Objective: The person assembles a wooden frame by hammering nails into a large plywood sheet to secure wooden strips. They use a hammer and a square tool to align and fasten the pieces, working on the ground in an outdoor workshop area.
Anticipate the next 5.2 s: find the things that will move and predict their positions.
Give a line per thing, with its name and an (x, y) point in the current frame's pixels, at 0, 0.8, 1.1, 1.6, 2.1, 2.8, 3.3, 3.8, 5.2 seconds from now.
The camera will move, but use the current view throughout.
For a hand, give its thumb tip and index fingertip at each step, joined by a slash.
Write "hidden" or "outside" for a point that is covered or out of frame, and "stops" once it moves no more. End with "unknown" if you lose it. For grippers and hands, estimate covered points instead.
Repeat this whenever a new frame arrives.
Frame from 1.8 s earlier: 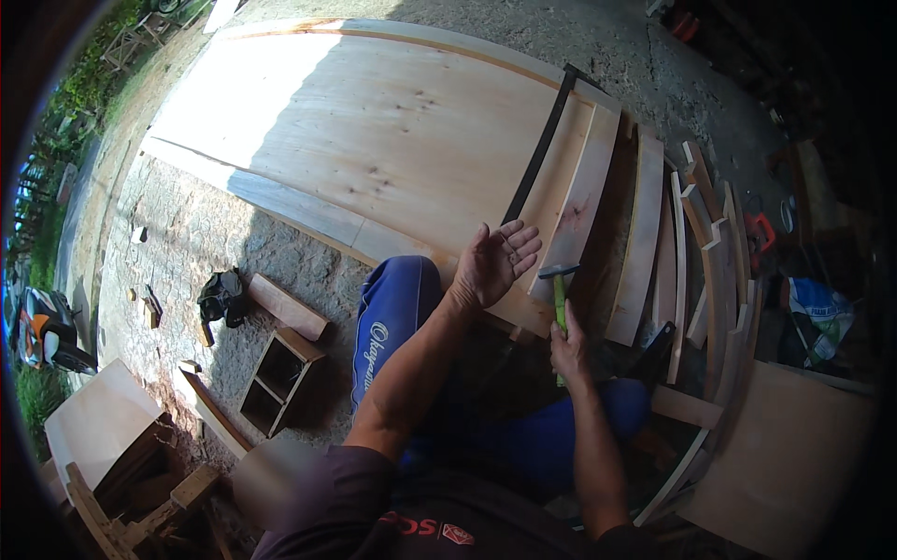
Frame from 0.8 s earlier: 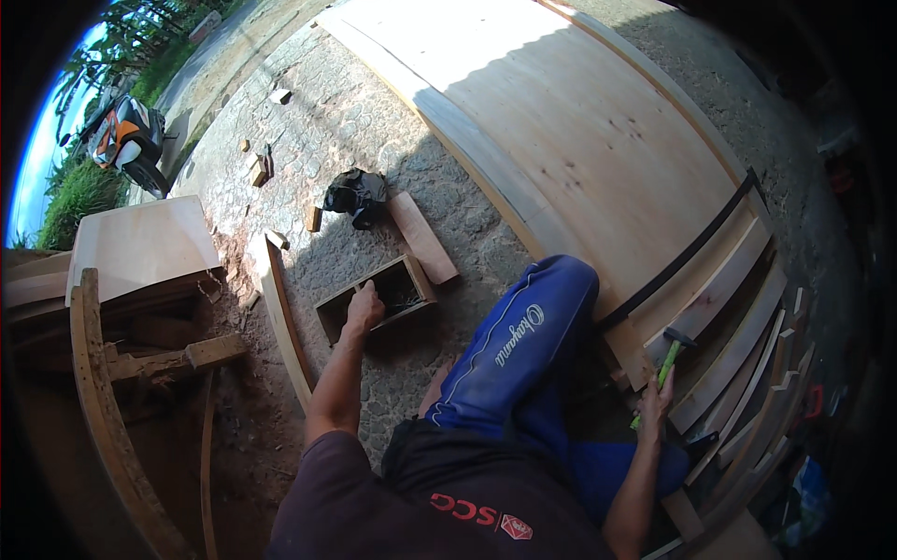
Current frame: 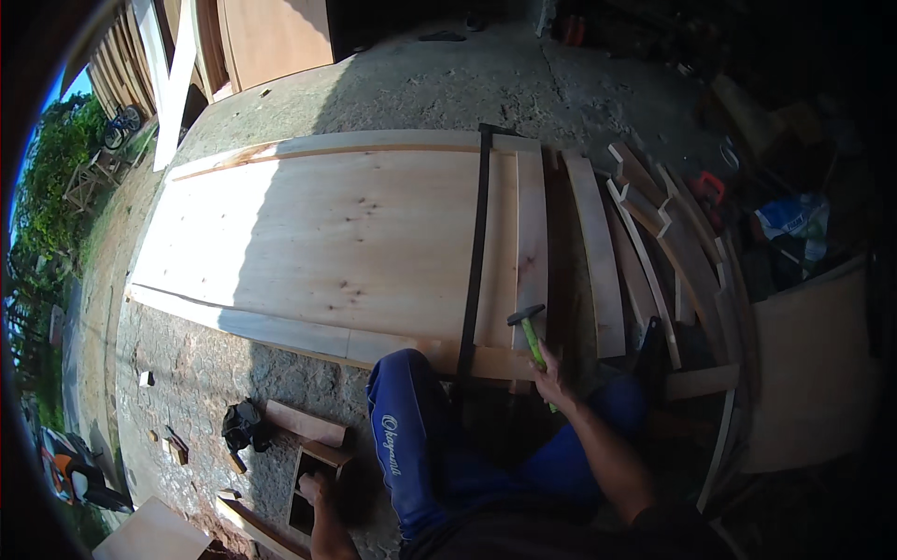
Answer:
green-handled hammer: (533, 342) (556, 417) (658, 507) (726, 397) (755, 309) (640, 57) (530, 10) (501, 26) (478, 147)
left hand: (319, 472)/(315, 476) (421, 399)/(425, 397) (538, 532)/(547, 522) (373, 428)/(374, 423) (448, 330)/(450, 340) (606, 212)/(601, 218) (678, 98)/(676, 104) (671, 89)/(669, 93) (510, 174)/(512, 176)
right hand: (531, 363)/(541, 339) (545, 445)/(553, 419) (639, 527)/(637, 529) (720, 548)/(713, 554) (760, 338)/(756, 342) (647, 57)/(646, 62) (541, 7)/(541, 13) (514, 16)/(507, 27) (484, 121)/(474, 135)

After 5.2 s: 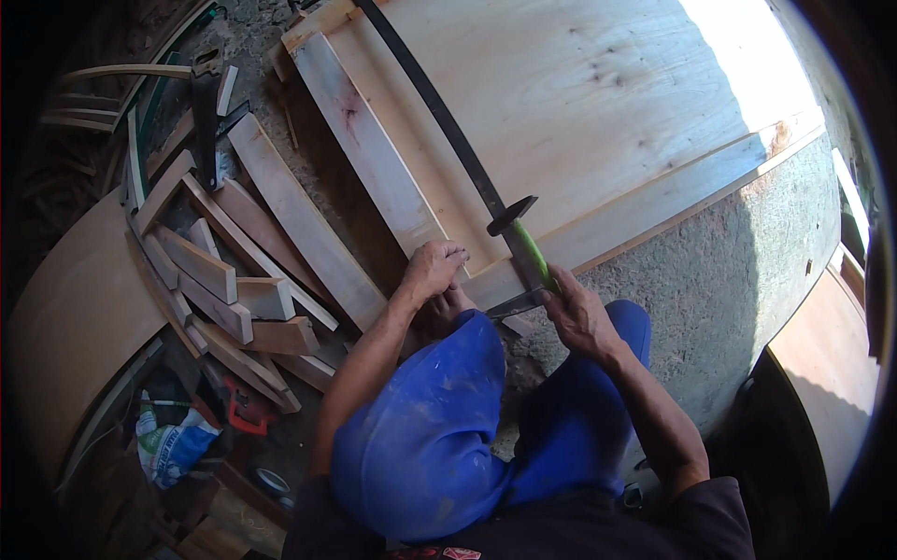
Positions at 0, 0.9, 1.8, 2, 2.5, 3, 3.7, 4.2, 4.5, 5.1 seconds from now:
green-handled hammer: (527, 244) (504, 247) (499, 250) (504, 235) (507, 234) (503, 240) (489, 185) (489, 237) (491, 236) (494, 204)
left hand: (465, 253)/(464, 258) (463, 262)/(461, 263) (463, 265)/(458, 267) (463, 265)/(457, 269) (463, 266)/(459, 268) (465, 267)/(445, 262) (461, 267)/(445, 268) (460, 262)/(443, 262) (405, 217)/(395, 213) (408, 213)/(403, 207)
right hand: (546, 298)/(547, 266) (533, 291)/(527, 252) (533, 287)/(523, 248) (534, 283)/(523, 245) (541, 283)/(529, 240) (539, 284)/(527, 240) (529, 238)/(511, 212) (531, 259)/(510, 233) (533, 256)/(514, 225) (539, 246)/(525, 208)

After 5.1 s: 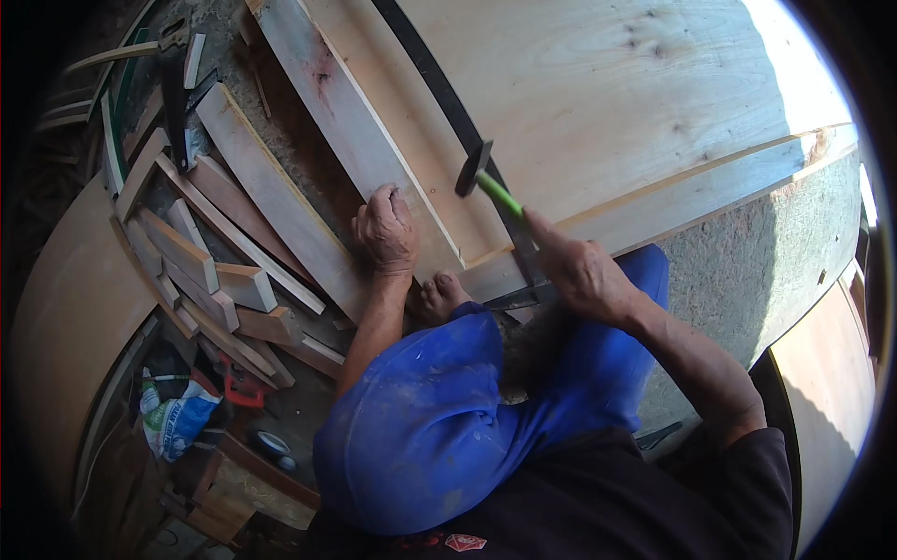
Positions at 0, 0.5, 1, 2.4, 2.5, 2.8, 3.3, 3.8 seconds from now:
green-handled hammer: (499, 193) (493, 183) (506, 183) (523, 164) (537, 159) (520, 163) (488, 167) (493, 208)
left hand: (399, 189)/(394, 183) (398, 195)/(393, 189) (401, 191)/(395, 185) (398, 196)/(394, 189) (398, 195)/(394, 189) (400, 197)/(393, 190) (486, 222)/(509, 229) (487, 296)/(496, 277)
right hand: (550, 249)/(537, 200) (554, 250)/(540, 193) (562, 238)/(568, 181) (547, 281)/(524, 231) (547, 283)/(524, 233) (546, 266)/(537, 208) (514, 254)/(498, 231) (492, 270)/(499, 279)

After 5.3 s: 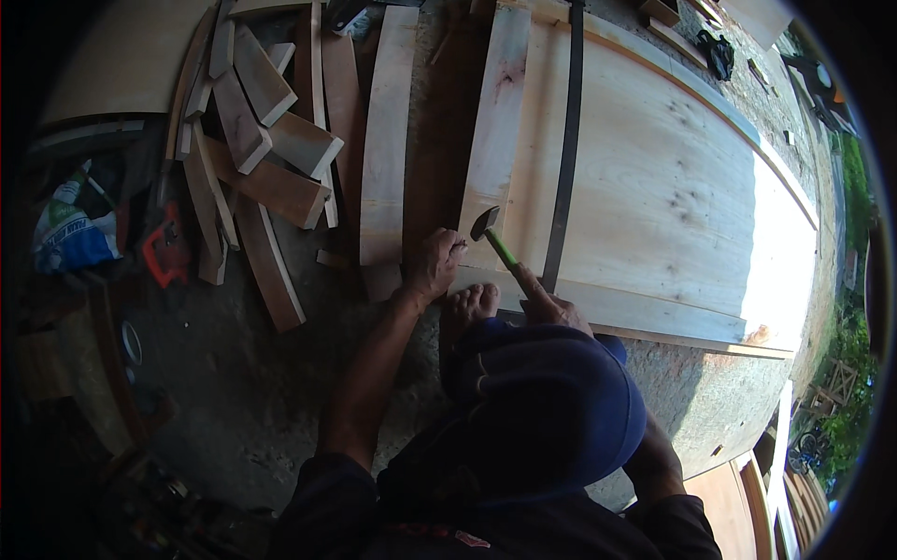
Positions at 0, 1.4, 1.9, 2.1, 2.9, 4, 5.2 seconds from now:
green-handled hammer: (499, 248) (500, 230) (495, 232) (506, 197) (500, 207) (559, 159) (552, 166)
left hand: (462, 247)/(458, 244) (462, 251)/(456, 246) (465, 247)/(453, 247) (466, 247)/(454, 246) (464, 250)/(453, 249) (437, 247)/(448, 244) (432, 250)/(444, 247)
right hand: (524, 313)/(523, 266) (531, 289)/(524, 242) (537, 257)/(519, 229) (542, 231)/(520, 211) (540, 243)/(522, 213) (550, 240)/(549, 198) (552, 245)/(565, 199)

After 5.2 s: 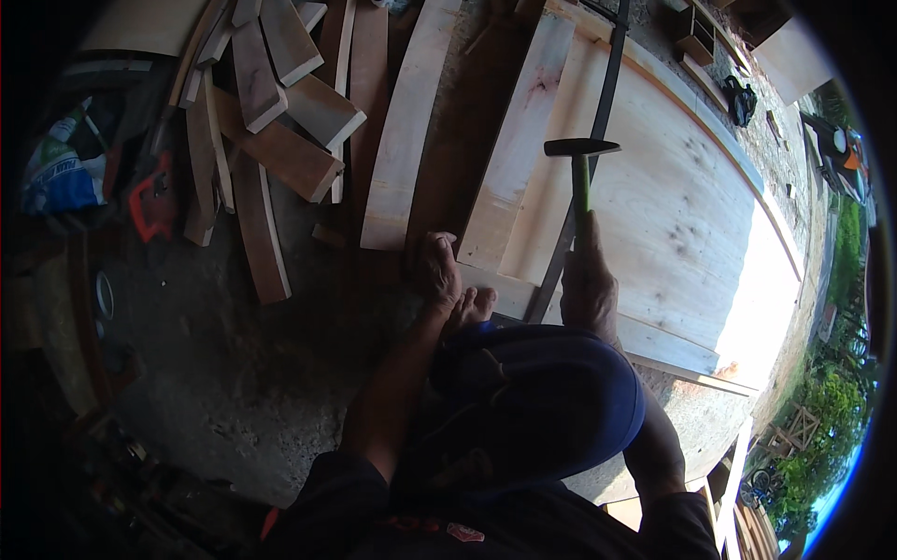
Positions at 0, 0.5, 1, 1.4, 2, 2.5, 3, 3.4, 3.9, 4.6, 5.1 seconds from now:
green-handled hammer: (582, 183) (515, 243) (505, 268) (512, 252) (508, 246) (494, 291) (605, 303) (628, 292) (626, 292) (614, 296) (614, 296)
left hand: (441, 241)/(452, 239) (438, 241)/(451, 240) (444, 234)/(457, 235) (448, 235)/(455, 235) (445, 233)/(455, 233) (443, 229)/(454, 227) (444, 227)/(440, 222) (442, 226)/(429, 212) (468, 271)/(458, 251) (485, 260)/(477, 237) (460, 263)/(452, 238)
right hand: (566, 260)/(587, 218) (536, 311)/(538, 261) (535, 316)/(535, 271) (534, 311)/(547, 265) (546, 302)/(567, 256) (526, 321)/(541, 281) (573, 311)/(588, 296) (605, 321)/(620, 302) (596, 312)/(611, 299) (588, 314)/(600, 285) (577, 319)/(588, 293)

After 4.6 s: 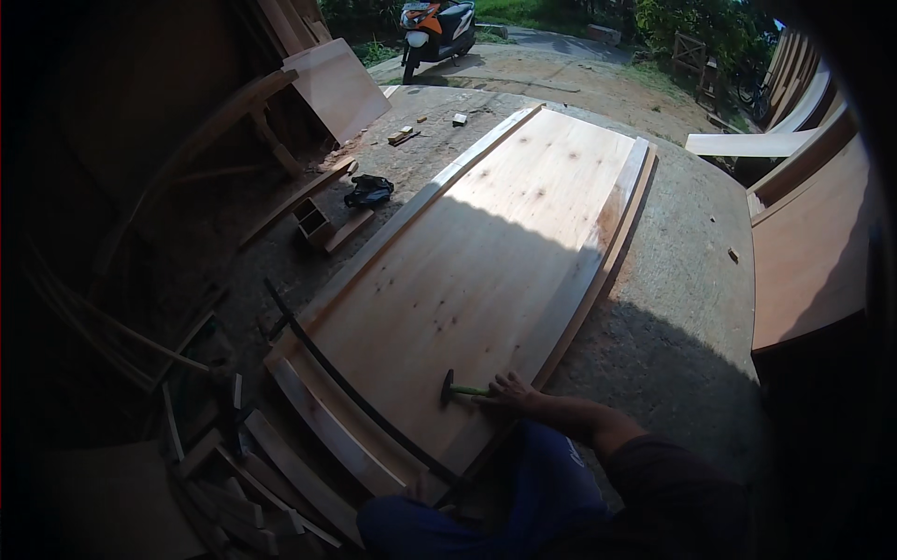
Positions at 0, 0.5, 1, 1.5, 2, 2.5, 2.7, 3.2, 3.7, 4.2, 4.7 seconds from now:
long pale wooden plank: (301, 473) (301, 473) (301, 473) (301, 490) (294, 481) (273, 462) (312, 458) (344, 444) (328, 442) (338, 435) (317, 472)
left hand: (424, 484)/(409, 482) (417, 502)/(400, 499) (422, 533)/(403, 534) (372, 529)/(363, 544) (360, 520)/(349, 518) (356, 542)/(337, 532) (369, 539)/(351, 524) (349, 532)/(338, 514) (339, 516)/(324, 506) (362, 501)/(345, 497) (381, 528)/(354, 524)
right hand: (500, 410)/(473, 399) (494, 426)/(473, 414) (517, 413)/(491, 399) (507, 421)/(481, 407) (501, 422)/(481, 410) (502, 419)/(485, 406) (498, 421)/(483, 408) (499, 421)/(482, 409) (506, 418)/(487, 404) (507, 409)/(493, 398) (504, 410)/(495, 398)

